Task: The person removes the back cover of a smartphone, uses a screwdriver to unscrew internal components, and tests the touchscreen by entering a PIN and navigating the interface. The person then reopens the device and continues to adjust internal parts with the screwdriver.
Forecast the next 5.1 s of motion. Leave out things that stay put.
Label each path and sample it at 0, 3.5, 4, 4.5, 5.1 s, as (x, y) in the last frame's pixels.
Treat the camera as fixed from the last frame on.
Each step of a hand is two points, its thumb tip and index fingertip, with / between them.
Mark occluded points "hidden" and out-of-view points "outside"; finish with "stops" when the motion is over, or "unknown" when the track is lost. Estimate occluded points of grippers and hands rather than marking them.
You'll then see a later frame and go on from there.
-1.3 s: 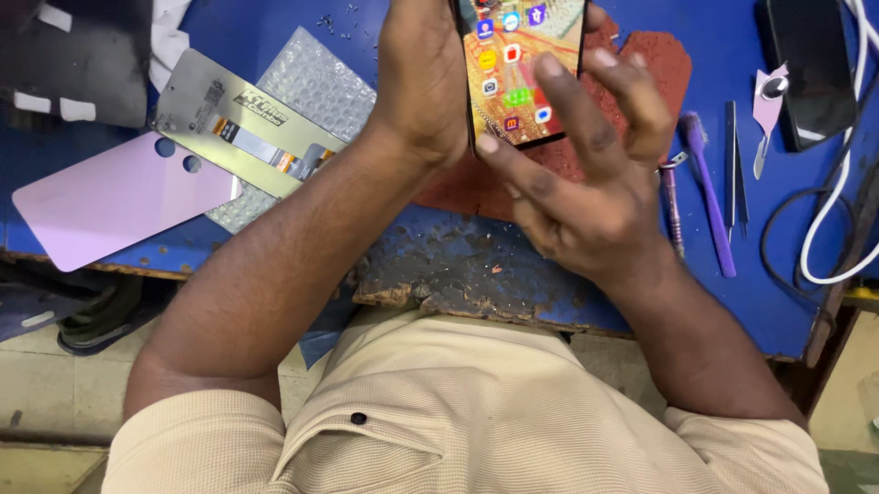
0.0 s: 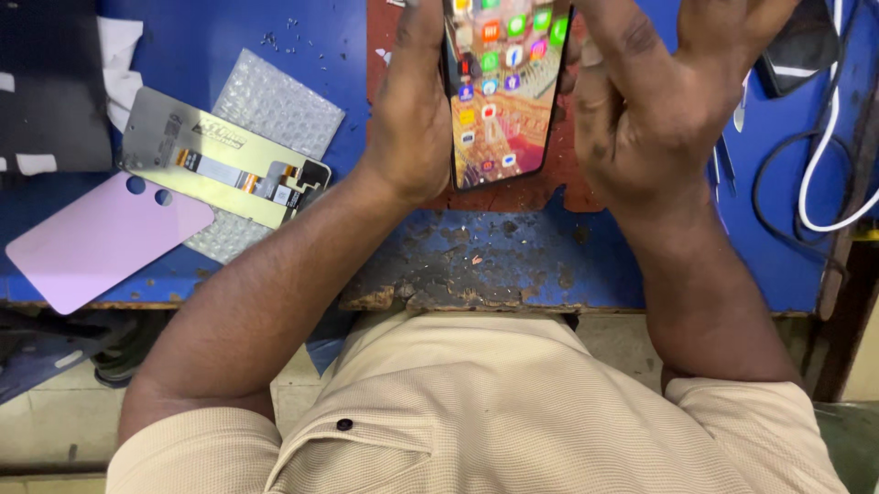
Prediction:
smartphone with back cover off: (504, 80) (277, 180) (275, 178) (248, 175) (316, 170)
small white SIM tray: hidden hidden hidden (446, 7) (456, 193)
left hand: (432, 6)/(522, 6) (333, 230)/(317, 188) (335, 230)/(319, 193) (322, 219)/(298, 177) (383, 225)/(358, 167)

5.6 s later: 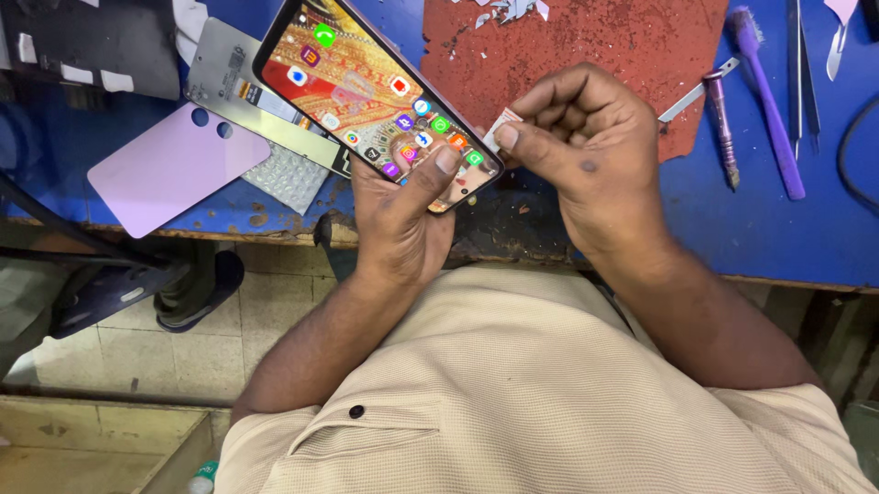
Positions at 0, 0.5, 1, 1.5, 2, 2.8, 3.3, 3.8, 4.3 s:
smartphone with back cover off: (379, 100) (368, 100) (357, 103) (375, 97) (510, 152) (501, 154) (506, 127) (524, 117) (518, 108)
small white SIM tray: (501, 130) (480, 145) hidden hidden hidden hidden hidden hidden hidden
left hand: (448, 154)/(405, 99) (440, 156)/(403, 102) (436, 167)/(406, 118) (457, 163)/(427, 118) (437, 151)/(450, 92) (521, 228)/(435, 79) (483, 115)/(455, 56) (413, 81)/(430, 53) (367, 113)/(342, 51)
right hand: (509, 130)/(527, 109) (489, 158)/(502, 149) (488, 180)/(491, 158) (530, 157)/(529, 136) (592, 182)/(570, 111) (518, 198)/(519, 145) (548, 152)/(528, 113) (569, 142)/(552, 108) (540, 124)/(512, 92)

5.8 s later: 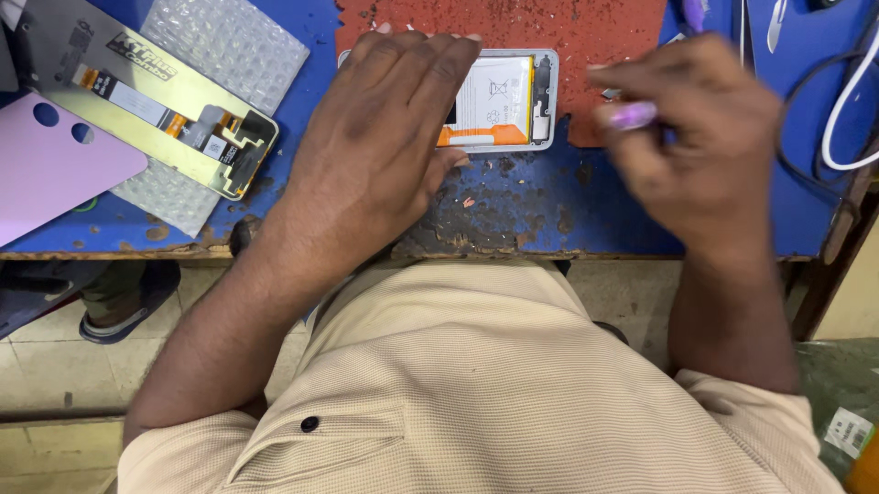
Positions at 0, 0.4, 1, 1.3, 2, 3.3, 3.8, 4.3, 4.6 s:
smartphone with back cover off: (460, 100) (463, 96) (450, 99) (448, 97) (446, 84) stops
purple precision screwdriver: (628, 117) (553, 118) (561, 116) (555, 112) hidden (463, 44) (448, 57) (394, 9) (375, 3)
left hand: (454, 157)/(465, 47) (452, 149)/(470, 30) (421, 162)/(417, 4) (410, 154)/(393, 2) (153, 88)/(180, 94) (373, 112)/(343, 98) (400, 120)/(366, 89) (320, 98)/(307, 49) (307, 96)/(300, 46)
right hand: (634, 107)/(623, 76) (565, 111)/(537, 61) (524, 163)/(523, 40) (523, 157)/(518, 35) outside (457, 65)/outside (453, 77)/(526, 6) (426, 24)/outside (407, 19)/outside

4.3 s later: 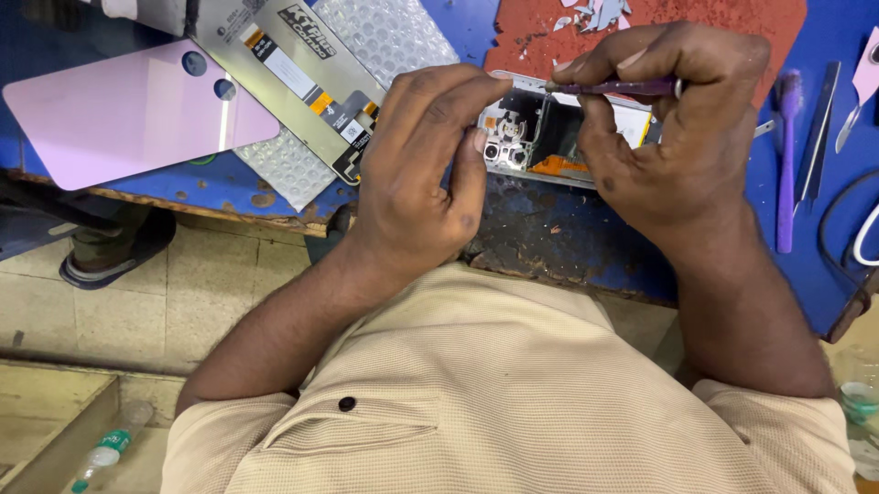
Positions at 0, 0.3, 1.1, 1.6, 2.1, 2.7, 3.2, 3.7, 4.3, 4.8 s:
purple precision screwdriver: (614, 88) (602, 81) (614, 71) (603, 79) (593, 82) (599, 67) (600, 61) (617, 93) (638, 133) (628, 159)
left hand: (475, 129)/(493, 90) (467, 126)/(492, 87) (469, 127)/(496, 97) (466, 128)/(492, 97) (351, 139)/(357, 125) (450, 140)/(473, 125) (456, 139)/(482, 120) (454, 120)/(466, 101) (511, 154)/(502, 139) (514, 161)/(503, 152)
right hand: (588, 88)/(650, 71) (574, 80)/(628, 61) (599, 78)/(651, 47) (583, 82)/(631, 58) (559, 79)/(607, 42) (559, 74)/(594, 46) (565, 67)/(603, 39) unknown

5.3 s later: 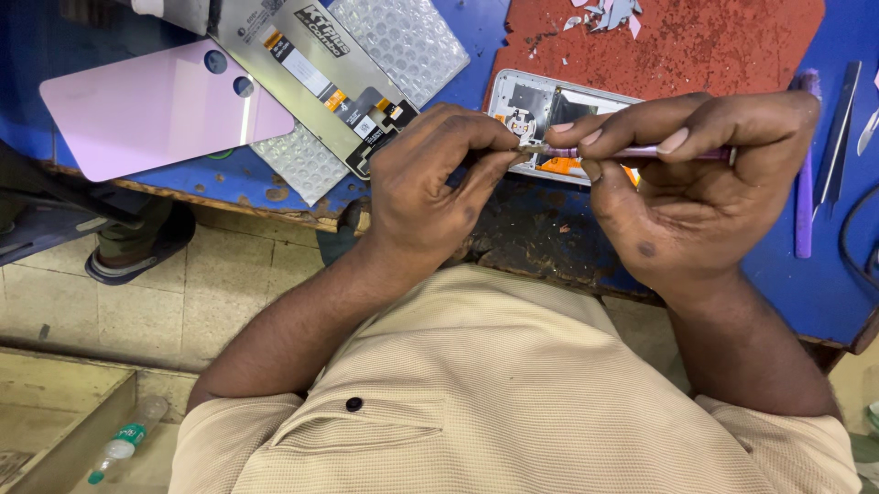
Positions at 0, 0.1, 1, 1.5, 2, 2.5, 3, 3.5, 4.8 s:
purple precision screwdriver: (632, 152) (629, 150) (617, 158) (640, 119) (614, 114) (624, 110) (628, 49) (620, 53) hidden
left hand: (519, 153)/(507, 144) (519, 152)/(505, 145) (523, 155)/(505, 145) (504, 139)/(500, 122) (486, 129)/(491, 119) (482, 134)/(490, 122) (486, 97)/(496, 74) (473, 99)/(494, 68) (464, 98)/(472, 78)
right hand: (607, 160)/(684, 138) (607, 157)/(683, 136) (592, 158)/(669, 140) (607, 117)/(679, 99) (592, 107)/(652, 96) (566, 118)/(622, 87) (582, 68)/(629, 23) (579, 73)/(628, 23) outside

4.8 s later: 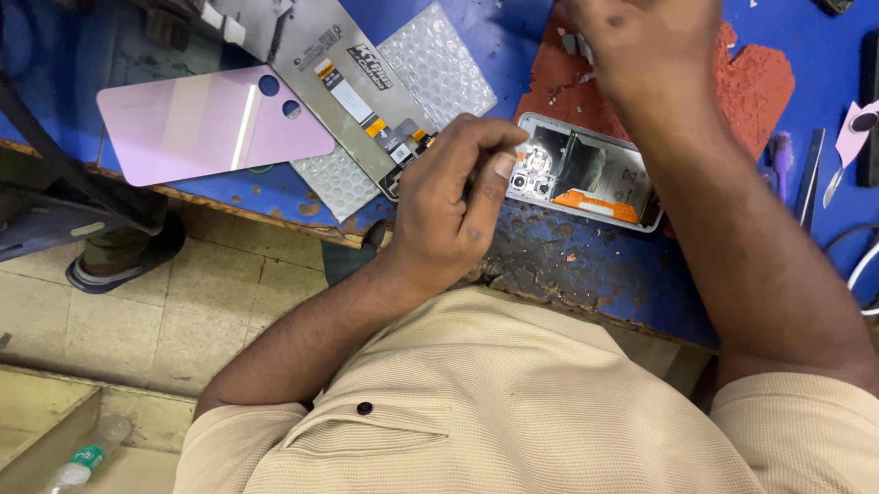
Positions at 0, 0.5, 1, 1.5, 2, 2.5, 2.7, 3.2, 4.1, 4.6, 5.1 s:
purple precision screwdriver: hidden (644, 166) (648, 171) (646, 172) (678, 152) (610, 119) (604, 115) (597, 109) (587, 105) (615, 200) (624, 202)
left hand: (506, 154)/(514, 139) (543, 188)/(533, 161) (539, 187)/(534, 172) (537, 186)/(533, 179) (522, 191)/(516, 185) (513, 196)/(505, 188) (514, 196)/(505, 187) (514, 195)/(504, 187) (518, 198)/(503, 193) (515, 200)/(504, 188) (514, 199)/(508, 183)
right hand: outside (618, 172)/(702, 151) (619, 175)/(705, 161) (620, 178)/(704, 160) (639, 152)/(720, 141) (570, 112)/(622, 103) (568, 112)/(618, 103) (560, 113)/(596, 84) (561, 117)/(603, 84) (585, 212)/(653, 185) (594, 209)/(681, 188)

